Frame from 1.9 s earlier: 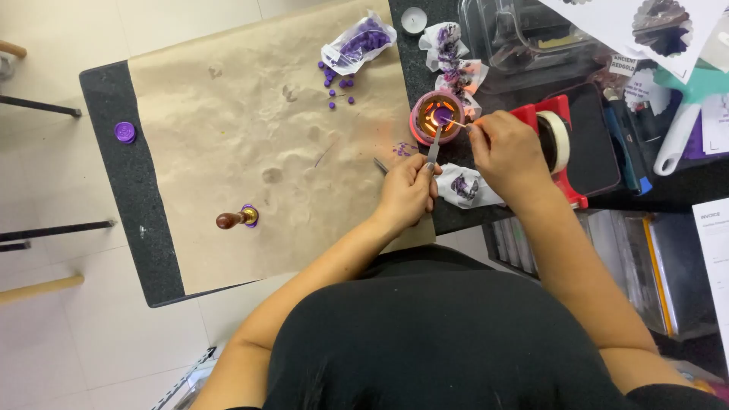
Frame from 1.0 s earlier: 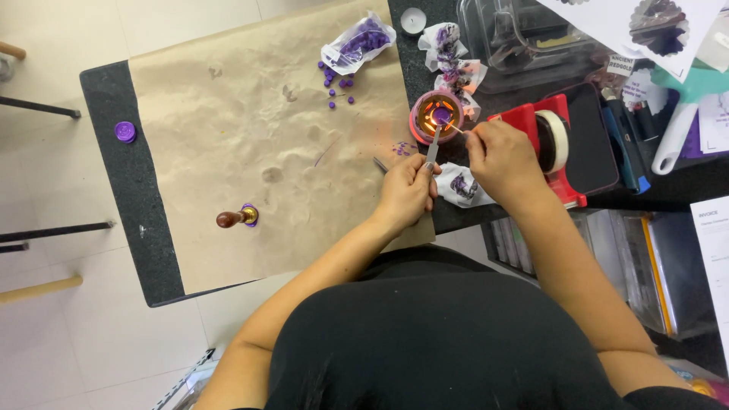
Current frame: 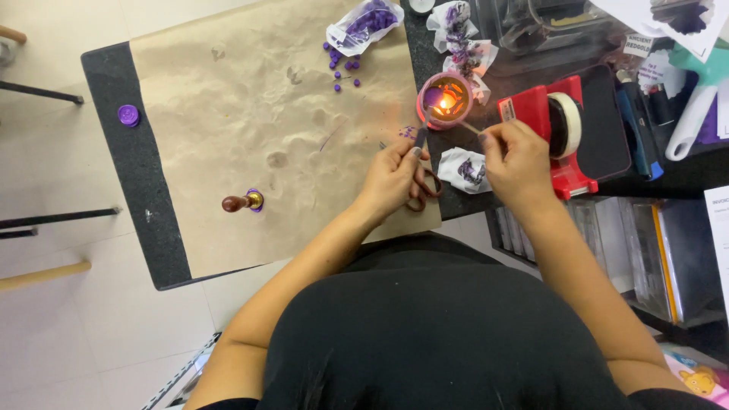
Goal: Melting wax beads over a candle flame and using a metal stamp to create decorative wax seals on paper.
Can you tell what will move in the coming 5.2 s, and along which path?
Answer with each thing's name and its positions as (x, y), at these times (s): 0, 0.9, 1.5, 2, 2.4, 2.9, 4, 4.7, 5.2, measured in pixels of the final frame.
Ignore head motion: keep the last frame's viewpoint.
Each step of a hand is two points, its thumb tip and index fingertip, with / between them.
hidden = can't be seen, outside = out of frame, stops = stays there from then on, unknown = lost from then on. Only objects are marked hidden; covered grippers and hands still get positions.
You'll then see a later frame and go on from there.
metal wax melting spoon: (425, 123) (369, 183) (351, 171) (343, 156) (340, 157) stops
thin stirring stick: (470, 128) (414, 146) (414, 146) hidden hidden hidden hidden hidden hidden
left hand: (415, 151)/(428, 159) (364, 214)/(379, 215) (335, 240)/(337, 235) (373, 224)/(347, 185) (388, 222)/(354, 175) (391, 222)/(354, 173) (391, 220)/(356, 172) stops
right hand: (484, 132)/(484, 141) (374, 205)/(373, 201) (362, 178)/(360, 183) (359, 162)/(354, 161) stops

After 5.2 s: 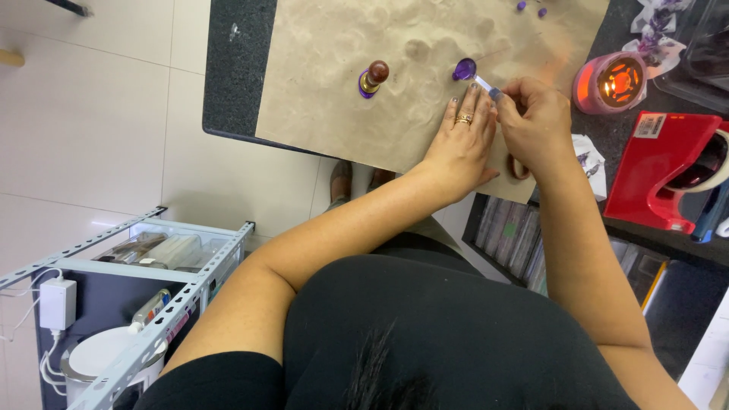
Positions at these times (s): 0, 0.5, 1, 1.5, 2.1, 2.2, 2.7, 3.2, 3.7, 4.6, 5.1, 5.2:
left hand: (490, 176)/(489, 113) (470, 157)/(467, 140) (432, 111)/(442, 69) (449, 109)/(442, 65) stops

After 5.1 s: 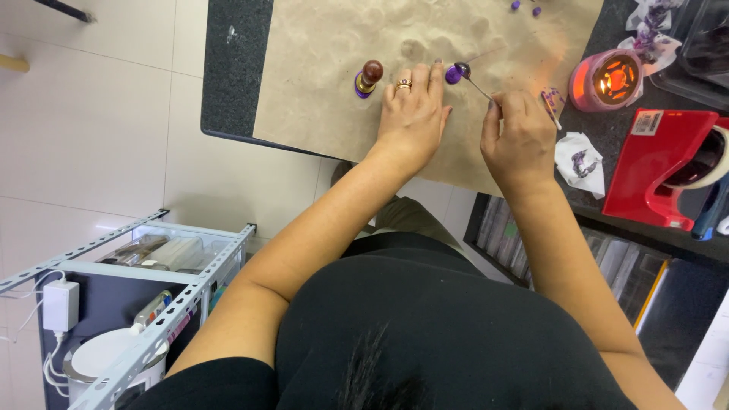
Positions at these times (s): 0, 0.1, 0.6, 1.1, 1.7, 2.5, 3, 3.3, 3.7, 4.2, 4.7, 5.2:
metal wax melting spoon: (481, 91) (480, 91) (480, 92) (479, 95) (481, 94) (477, 94) (477, 93) (479, 93) (529, 105) (622, 178) (642, 178) (661, 137)
right hand: (497, 104)/(496, 104) (499, 104)/(496, 104) (496, 105)/(494, 105) (496, 107)/(493, 104) (497, 108)/(492, 103) (493, 107)/(489, 103) (495, 108)/(489, 103) (496, 108)/(491, 103) (525, 125)/(524, 125) (606, 192)/(602, 194) (616, 195)/(614, 191) (627, 162)/(625, 144)

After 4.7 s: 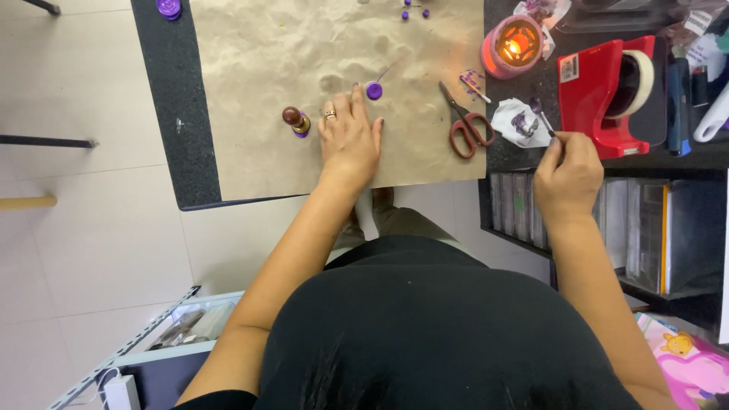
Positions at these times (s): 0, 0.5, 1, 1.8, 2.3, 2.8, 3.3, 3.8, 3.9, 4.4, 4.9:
metal wax melting spoon: (548, 125) (549, 85) (514, 72) (512, 76) stops
pair of purple wax beads: (424, 1) (424, 1) (424, 1) (424, 1) (425, 1) outside (518, 37) (517, 40) stops
purple wax bead: (425, 14) (425, 14) (425, 14) (425, 14) (425, 14) (425, 14) (425, 14) (425, 14) (425, 14) (432, 20) (520, 39)
right hand: (559, 143)/(557, 140) (559, 110)/(551, 95) (509, 103)/(510, 82) (470, 42)/(456, 32) (431, 6)/(419, 2) (426, 4)/outside (526, 36)/(523, 27) (525, 19)/(509, 5) (474, 18)/(464, 11) (440, 20)/(437, 20) (531, 42)/(529, 40)

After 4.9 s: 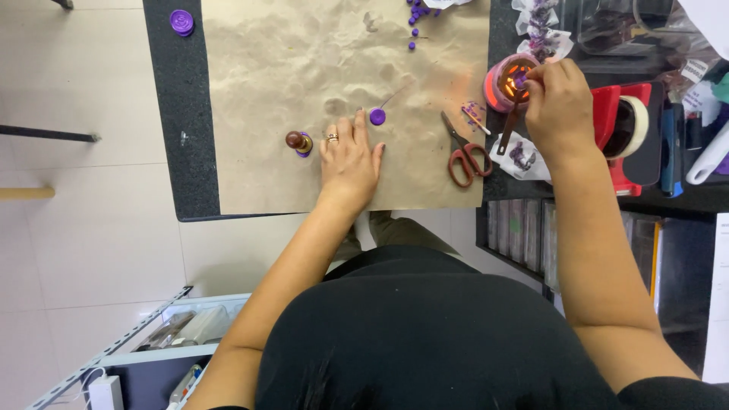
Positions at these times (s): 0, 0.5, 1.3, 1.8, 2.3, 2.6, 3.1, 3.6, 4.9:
left hand: (380, 145)/(359, 111) (381, 146)/(359, 112) (380, 147)/(360, 113) (381, 148)/(359, 111) (347, 195)/(342, 190) (316, 171)/(268, 138) (314, 159)/(273, 113) stops
right hand: (535, 80)/(533, 78) (557, 73)/(548, 66) (423, 135)/(425, 129) (402, 171)/(411, 174) (398, 178)/(404, 174) (350, 154)/(341, 141) (300, 148)/(287, 132) (296, 147)/(290, 141) (301, 141)/(292, 138)

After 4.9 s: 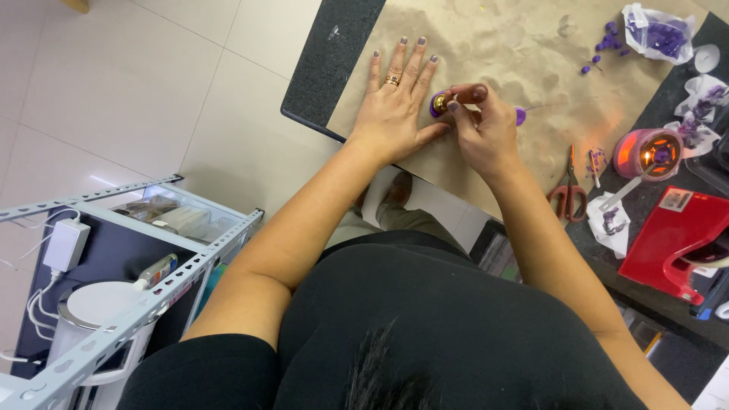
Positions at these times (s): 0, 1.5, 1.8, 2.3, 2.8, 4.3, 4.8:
brass seal stamp with wooden handle: (460, 98) (486, 94) (590, 82) (577, 106) (548, 112) (541, 111) (540, 112)
left hand: (451, 127)/(435, 59) (453, 128)/(437, 56) (453, 124)/(432, 56) (495, 195)/(502, 140) stops
right hand: (456, 102)/(452, 94) (477, 98)/(479, 87) (585, 78)/(587, 72) (573, 105)/(578, 95) (546, 116)/(552, 101) (537, 115)/(544, 100) (536, 116)/(543, 101)

